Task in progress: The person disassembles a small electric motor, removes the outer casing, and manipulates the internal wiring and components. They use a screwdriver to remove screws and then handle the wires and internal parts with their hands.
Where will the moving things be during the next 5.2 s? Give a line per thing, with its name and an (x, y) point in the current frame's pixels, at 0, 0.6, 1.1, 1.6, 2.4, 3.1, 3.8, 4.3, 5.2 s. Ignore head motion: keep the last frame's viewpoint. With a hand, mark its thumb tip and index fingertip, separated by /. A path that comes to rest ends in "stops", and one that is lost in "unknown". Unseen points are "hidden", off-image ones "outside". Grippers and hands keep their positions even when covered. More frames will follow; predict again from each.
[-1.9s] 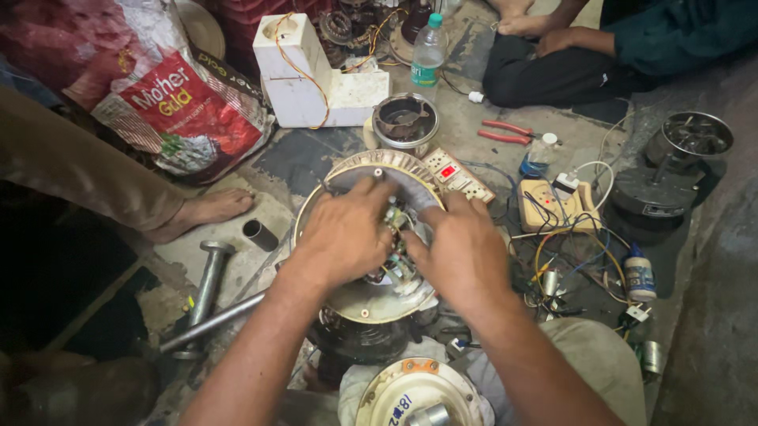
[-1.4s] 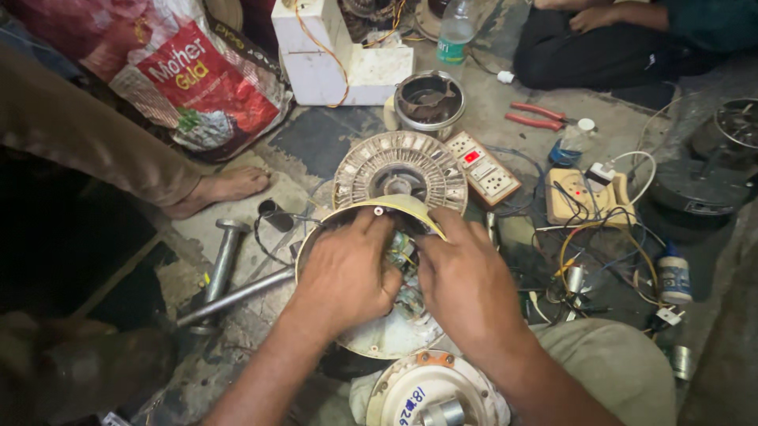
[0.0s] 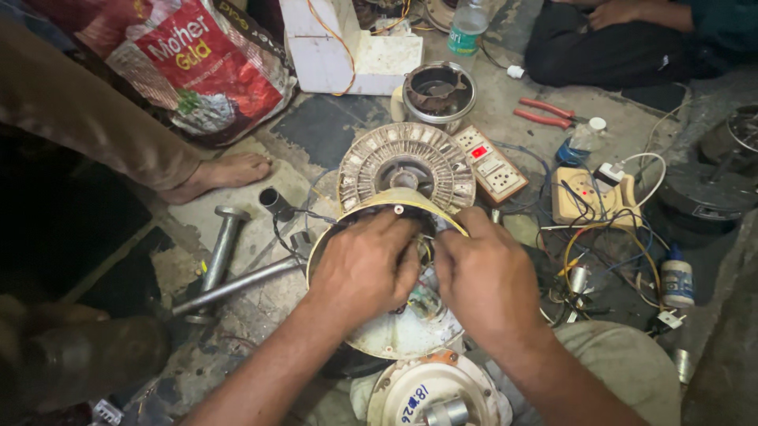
cream motor housing with wiring: (393, 278) (394, 276) (392, 275) (398, 277) (383, 272) (397, 267) (396, 265) (383, 254) (390, 262)
left hand: (414, 249)/(417, 230) (414, 256)/(407, 233) (410, 250)/(396, 225) (410, 250)/(393, 231) (402, 247)/(399, 221) (397, 237)/(396, 213) (395, 238)/(397, 217) (408, 205)/(402, 210) (418, 194)/(395, 190)
right hand: (441, 253)/(446, 250) (439, 256)/(444, 251) (438, 255)/(442, 253) (442, 249)/(446, 238) (428, 242)/(427, 236) (433, 234)/(428, 224) (435, 229)/(431, 212) (430, 213)/(432, 202) (455, 238)/(457, 228)

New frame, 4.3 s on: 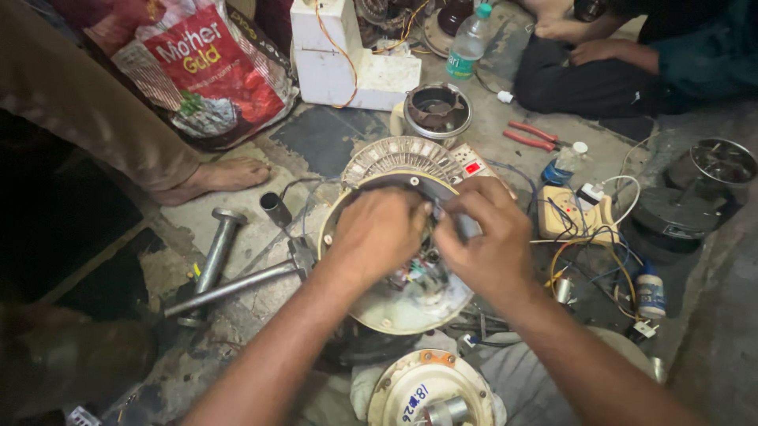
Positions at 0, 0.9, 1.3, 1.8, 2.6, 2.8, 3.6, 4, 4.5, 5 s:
cream motor housing with wiring: (403, 253) (403, 259) (411, 263) (416, 262) (433, 243) (431, 241) (424, 208) (421, 200) (414, 199) (414, 199)
small metal component: hidden hidden hidden hidden (394, 191) (384, 198) (343, 210) (351, 231) (435, 294) (434, 286)
left hand: (427, 209)/(418, 214) (432, 201)/(409, 197) (442, 206)/(428, 208) (446, 213)/(443, 206) (363, 187)/(369, 176) (364, 187)/(366, 181) (344, 220)/(332, 189) (350, 239)/(344, 220) (421, 303)/(424, 281) (424, 311)/(419, 292)
right hand: (448, 217)/(452, 206) (474, 239)/(477, 229) (480, 239)/(483, 229) (478, 236)/(482, 225) (482, 219)/(485, 212) (485, 212)/(487, 204) (484, 182)/(488, 176) (490, 188)/(488, 166) (447, 302)/(438, 285) (447, 295)/(439, 287)

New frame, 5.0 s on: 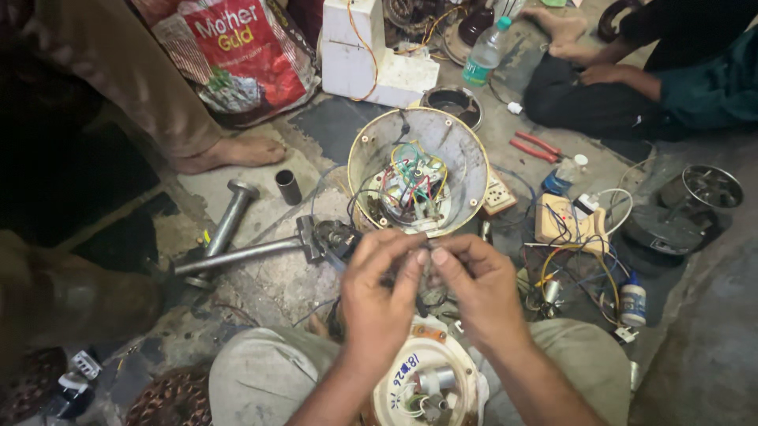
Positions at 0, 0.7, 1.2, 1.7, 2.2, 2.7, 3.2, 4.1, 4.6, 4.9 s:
small metal component: (429, 245) (422, 247) (426, 245) (419, 254) (430, 240) (420, 251) (416, 257) (397, 285) (396, 279) (401, 279)
left hand: (419, 260)/(416, 244) (399, 249)/(404, 242) (405, 249)/(410, 244) (430, 257)/(423, 249) (411, 254)/(417, 237) (408, 252)/(417, 244) (400, 276)/(403, 261) (386, 288)/(403, 280) (374, 276)/(384, 277) (387, 276)/(386, 269)
right hand: (439, 258)/(433, 252) (442, 256)/(434, 239) (461, 241)/(443, 237) (458, 241)/(444, 235) (461, 237)/(444, 234) (438, 252)/(429, 246) (430, 258)/(416, 262) (410, 290)/(409, 283) (413, 291)/(409, 278) (424, 281)/(422, 272)

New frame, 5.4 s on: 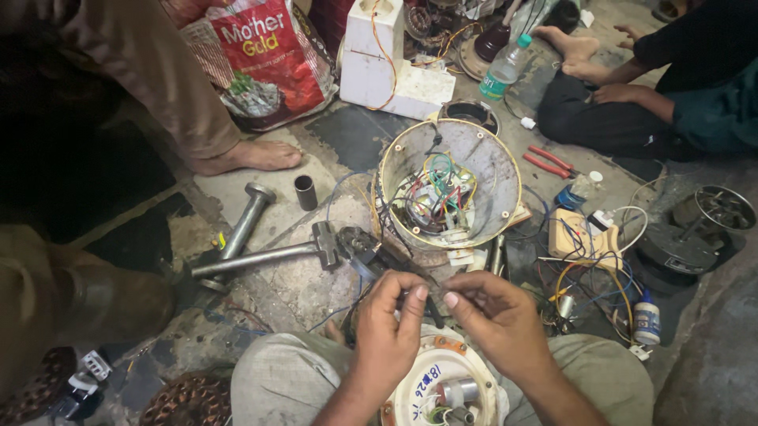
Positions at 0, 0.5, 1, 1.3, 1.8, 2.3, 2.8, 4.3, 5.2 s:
cream motor housing with wiring: (450, 187) (450, 187) (468, 225) (457, 235) (505, 186) (538, 189) (496, 161) (455, 202) (455, 156)
black round base cover: (379, 260) (379, 260) (379, 260) (379, 260) (400, 285) (423, 313) (450, 345) (480, 266) (480, 266)
left hand: (421, 292)/(419, 289) (375, 235)/(382, 238) (419, 221)/(407, 189) (398, 225)/(400, 222) (433, 219)/(414, 165) (428, 177)/(426, 151) (413, 173)/(413, 109) (401, 191)/(396, 175) (410, 141)/(402, 150)
right hand: (451, 302)/(448, 289) (505, 201)/(517, 173) (509, 259)/(522, 224) (493, 267)/(477, 249) (527, 217)/(519, 180) (553, 162)/(542, 122) (554, 189)/(546, 160) (551, 193)/(555, 176) (518, 149)/(524, 146)

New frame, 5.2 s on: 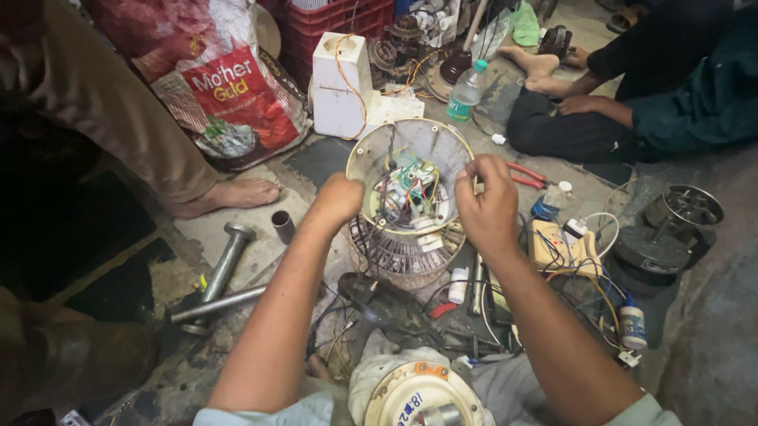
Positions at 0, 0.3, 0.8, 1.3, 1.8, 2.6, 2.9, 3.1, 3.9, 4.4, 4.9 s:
cream motor housing with wiring: (411, 183) (403, 174) (375, 183) (457, 210) (454, 211) (443, 205) (443, 232) (441, 233) (447, 210) (445, 211) (444, 201)
left hand: (364, 173)/(361, 182) (364, 164)/(359, 184) (351, 176)/(348, 192) (404, 205)/(396, 197) (400, 206)/(391, 197) (418, 157)/(409, 155) (447, 179)/(430, 167) (453, 181)/(425, 170) (419, 198)/(418, 203) (426, 195)/(424, 193) (425, 177)/(421, 180)
right hand: (464, 174)/(470, 171) (453, 167)/(457, 166) (414, 185)/(420, 179) (511, 206)/(509, 198) (502, 219)/(513, 195) (480, 234)/(490, 216) (454, 230)/(455, 195) (438, 233)/(437, 224) (430, 199)/(430, 179) (438, 214)/(445, 194) (445, 189)/(444, 179)

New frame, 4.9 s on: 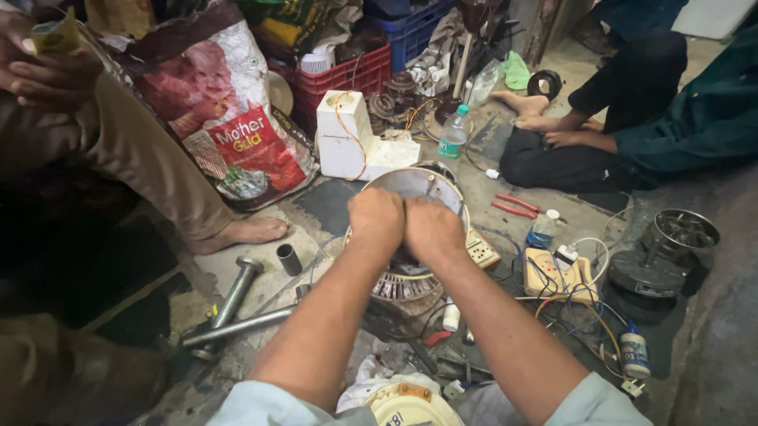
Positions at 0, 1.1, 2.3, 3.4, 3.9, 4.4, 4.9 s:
cream motor housing with wiring: (410, 225) (412, 235) (417, 243) (410, 242) (415, 239) (417, 238) (422, 230)
left hand: (392, 204)/(390, 207) (395, 221)/(395, 222) (400, 216)/(399, 214) (396, 225)/(397, 221) (401, 217)/(400, 215) (394, 191)/(393, 185) (416, 177)/(412, 171)
right hand: (408, 213)/(409, 205) (419, 204)/(419, 199) (426, 214)/(414, 203) (430, 212)/(431, 202) (436, 212)/(437, 201) (437, 214)/(436, 196) (433, 191)/(444, 163)

